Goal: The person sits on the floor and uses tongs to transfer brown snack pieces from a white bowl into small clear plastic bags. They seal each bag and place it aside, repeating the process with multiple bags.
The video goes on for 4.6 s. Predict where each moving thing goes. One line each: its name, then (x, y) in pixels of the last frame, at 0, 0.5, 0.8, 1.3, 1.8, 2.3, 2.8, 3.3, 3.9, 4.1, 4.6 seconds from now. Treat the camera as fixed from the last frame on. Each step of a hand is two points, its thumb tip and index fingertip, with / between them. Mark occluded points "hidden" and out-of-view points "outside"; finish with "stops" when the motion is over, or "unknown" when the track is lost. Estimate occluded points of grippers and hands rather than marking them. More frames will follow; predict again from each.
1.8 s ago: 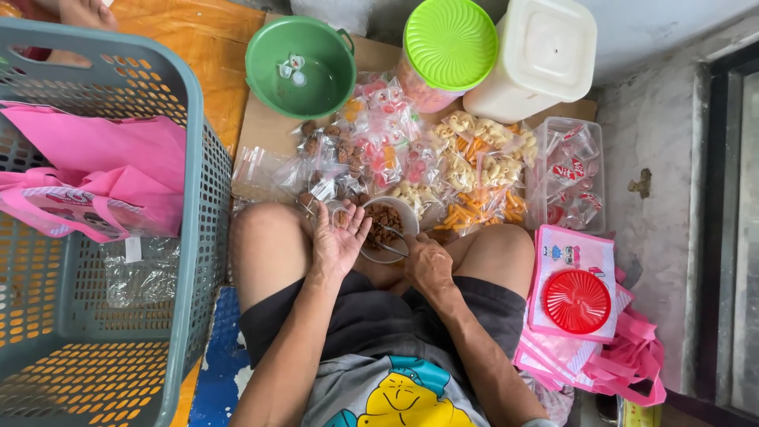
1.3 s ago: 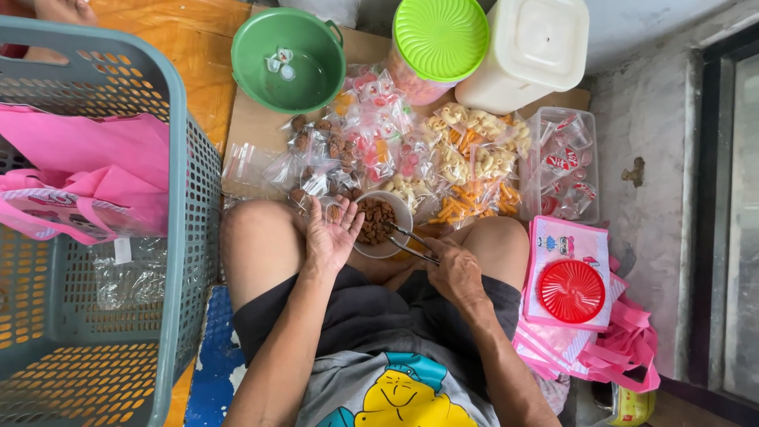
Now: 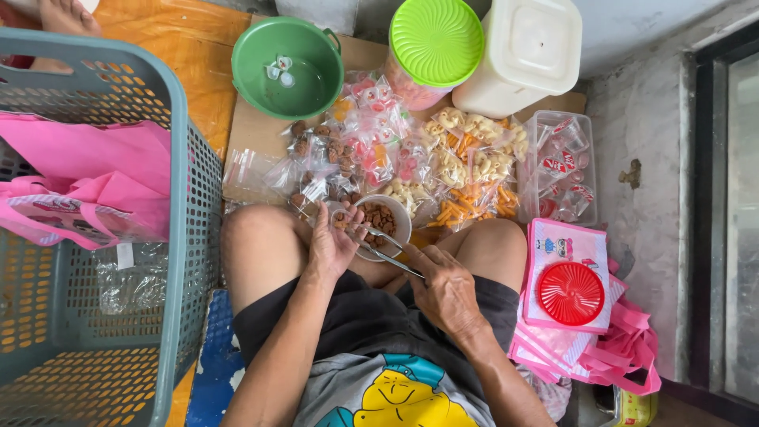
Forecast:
metal tongs: (390, 250) (402, 244) (398, 250) (392, 249) (388, 248) (383, 248) (386, 230) (384, 232) (381, 243) (374, 239) (394, 248)
small clear plastic bag: (340, 219) (342, 219) (347, 219) (369, 230) (373, 233) (325, 219) (322, 217) (319, 215) (322, 216) (324, 216) (349, 222)
left hand: (317, 200)/(345, 202) (321, 200)/(347, 201) (337, 207)/(360, 202) (366, 217)/(377, 203) (331, 219)/(366, 199) (284, 198)/(325, 195) (285, 196)/(320, 195) (287, 192)/(315, 195) (290, 193)/(318, 202) (293, 192)/(321, 199) (317, 200)/(333, 185)
right hand: (408, 274)/(405, 249) (407, 264)/(418, 236) (385, 264)/(414, 224) (398, 240)/(399, 244) (387, 254)/(389, 256) (385, 270)/(400, 241) (389, 243)/(398, 234) (394, 244)/(401, 238) (406, 266)/(408, 250) (397, 263)/(399, 247) (389, 267)/(409, 233)

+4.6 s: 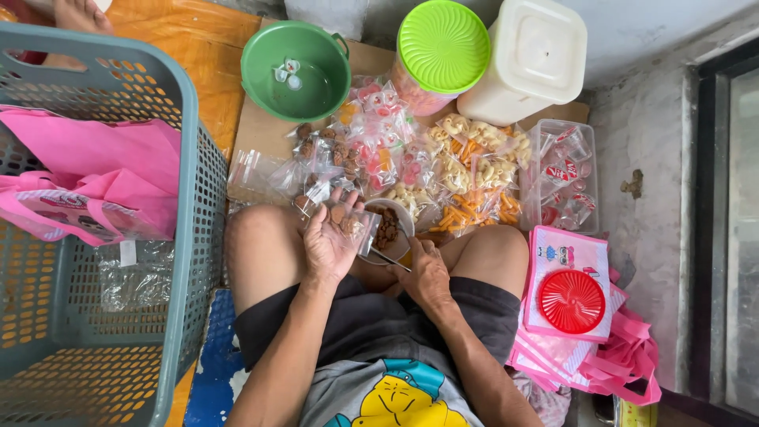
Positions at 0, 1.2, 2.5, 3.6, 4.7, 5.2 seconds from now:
small clear plastic bag: (351, 225) (391, 261) (391, 265) (395, 263) (325, 161) (324, 157)
left hand: (321, 203)/(336, 188) (396, 255)/(393, 244) (396, 259)/(381, 239) (381, 252)/(370, 240) (316, 159)/(309, 152) (290, 178)/(271, 177)
right hand: (390, 272)/(410, 238) (408, 250)/(414, 240) (403, 256)/(411, 246) (409, 256)/(422, 243) (444, 241)/(452, 237) (438, 233)/(445, 229)

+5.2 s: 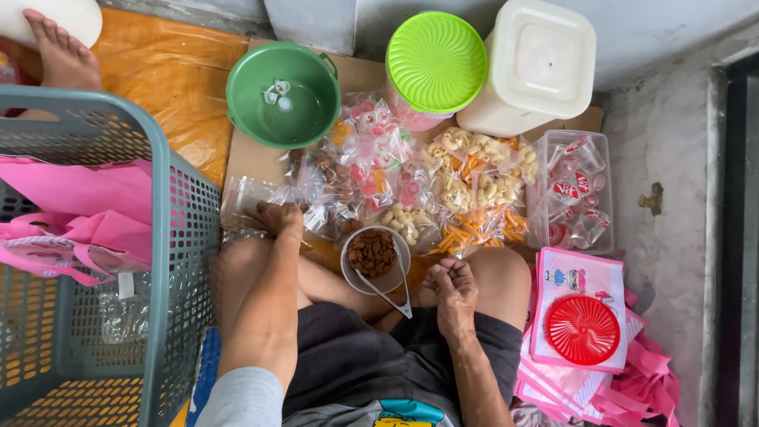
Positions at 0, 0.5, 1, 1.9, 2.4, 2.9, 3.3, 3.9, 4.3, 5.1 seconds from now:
small clear plastic bag: (251, 202) (250, 206) (320, 249) (387, 303) (384, 300) (382, 305) (373, 302) (371, 291) (372, 285) (320, 271)
left hand: (285, 206)/(265, 205) (274, 201)/(243, 214) (332, 250)/(317, 233) (349, 279)/(374, 303) (391, 320)/(372, 301) (376, 311)/(364, 296) (364, 307)/(357, 300) (353, 301)/(347, 297) (375, 306)/(354, 305) (341, 250)/(334, 255)
right hand: (435, 267)/(443, 262) (428, 268)/(435, 263) (395, 272)/(391, 269) (399, 290)/(399, 300) (378, 302)/(385, 308) (369, 309)/(380, 318) (372, 306)/(381, 314) (380, 311)/(376, 313) (381, 295)/(397, 290) (380, 313)/(400, 286)

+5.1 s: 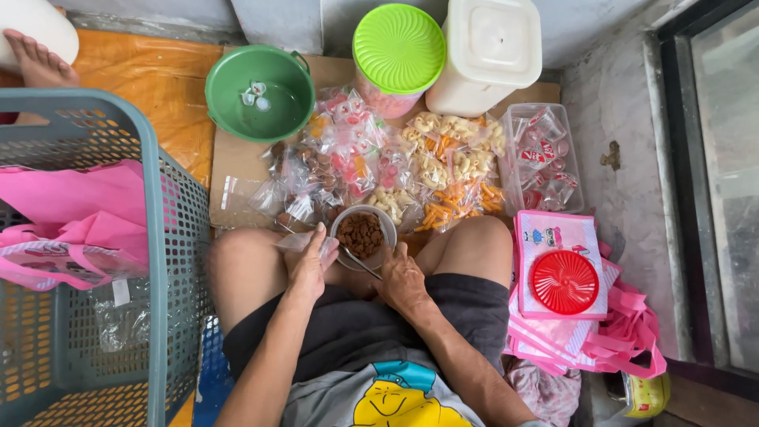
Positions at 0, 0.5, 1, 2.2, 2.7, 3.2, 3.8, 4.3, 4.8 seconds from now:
metal tongs: (369, 261) (386, 246) (383, 247) (382, 241) (390, 240) (387, 234) (379, 230) (381, 240) (380, 240)
small clear plastic bag: (307, 246) (327, 244) (334, 254) (346, 259) (340, 254) (323, 237) (331, 236) (329, 234) (300, 233)
left hand: (325, 223)/(320, 233) (347, 226)/(341, 233) (345, 230)/(342, 246) (354, 240)/(351, 253) (358, 253)/(351, 255) (341, 240)/(332, 241) (344, 241)/(337, 243) (343, 241)/(338, 244) (303, 209)/(316, 223)
right hand: (370, 285)/(387, 256) (402, 261)/(407, 261) (389, 264)/(401, 249) (380, 256)/(388, 242) (400, 255)/(407, 246) (402, 257)/(403, 239) (390, 242)/(401, 229) (398, 248)/(397, 232) (389, 254)/(392, 239)

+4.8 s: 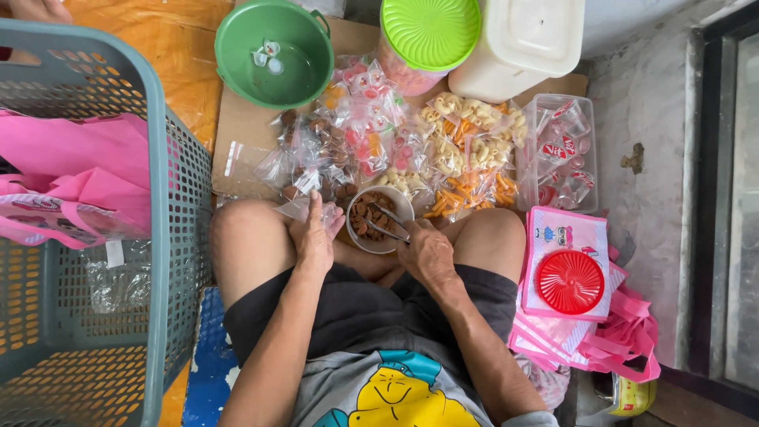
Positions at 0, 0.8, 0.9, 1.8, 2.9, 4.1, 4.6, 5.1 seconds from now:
metal tongs: (390, 225) (384, 222) (383, 221) (380, 244) (398, 224) (383, 229) (398, 231) (393, 228)
small clear plastic bag: (310, 212) (312, 211) (312, 212) (330, 215) (325, 212) stops
right hand: (399, 241)/(403, 225) (391, 239)/(397, 230) (393, 239)/(397, 229) (399, 268)/(401, 252) (413, 238)/(413, 224) (401, 241)/(398, 225) (412, 246)/(411, 229) (408, 243)/(406, 229)

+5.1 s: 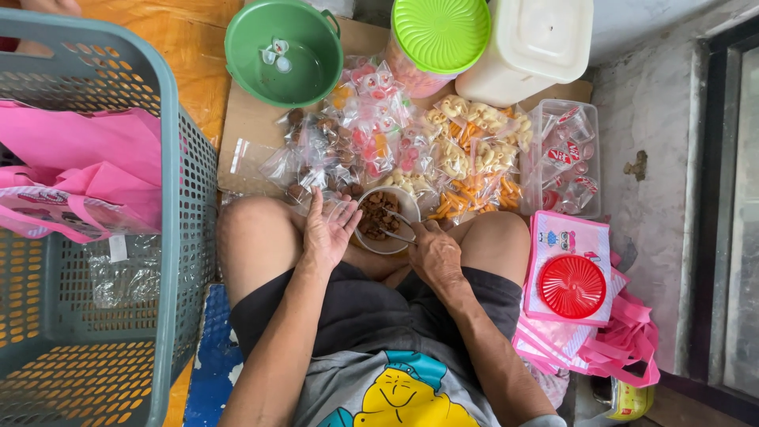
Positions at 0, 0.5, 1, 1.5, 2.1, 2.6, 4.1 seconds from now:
metal tongs: (400, 229) (388, 228) (387, 226) (387, 227) (413, 239) (400, 243) (397, 220)
right hand: (414, 244)/(412, 230) (405, 238)/(398, 231) (404, 240)/(398, 227) (401, 243)/(395, 230) (422, 258)/(423, 237) (418, 264)/(417, 237) (398, 236)/(416, 239)

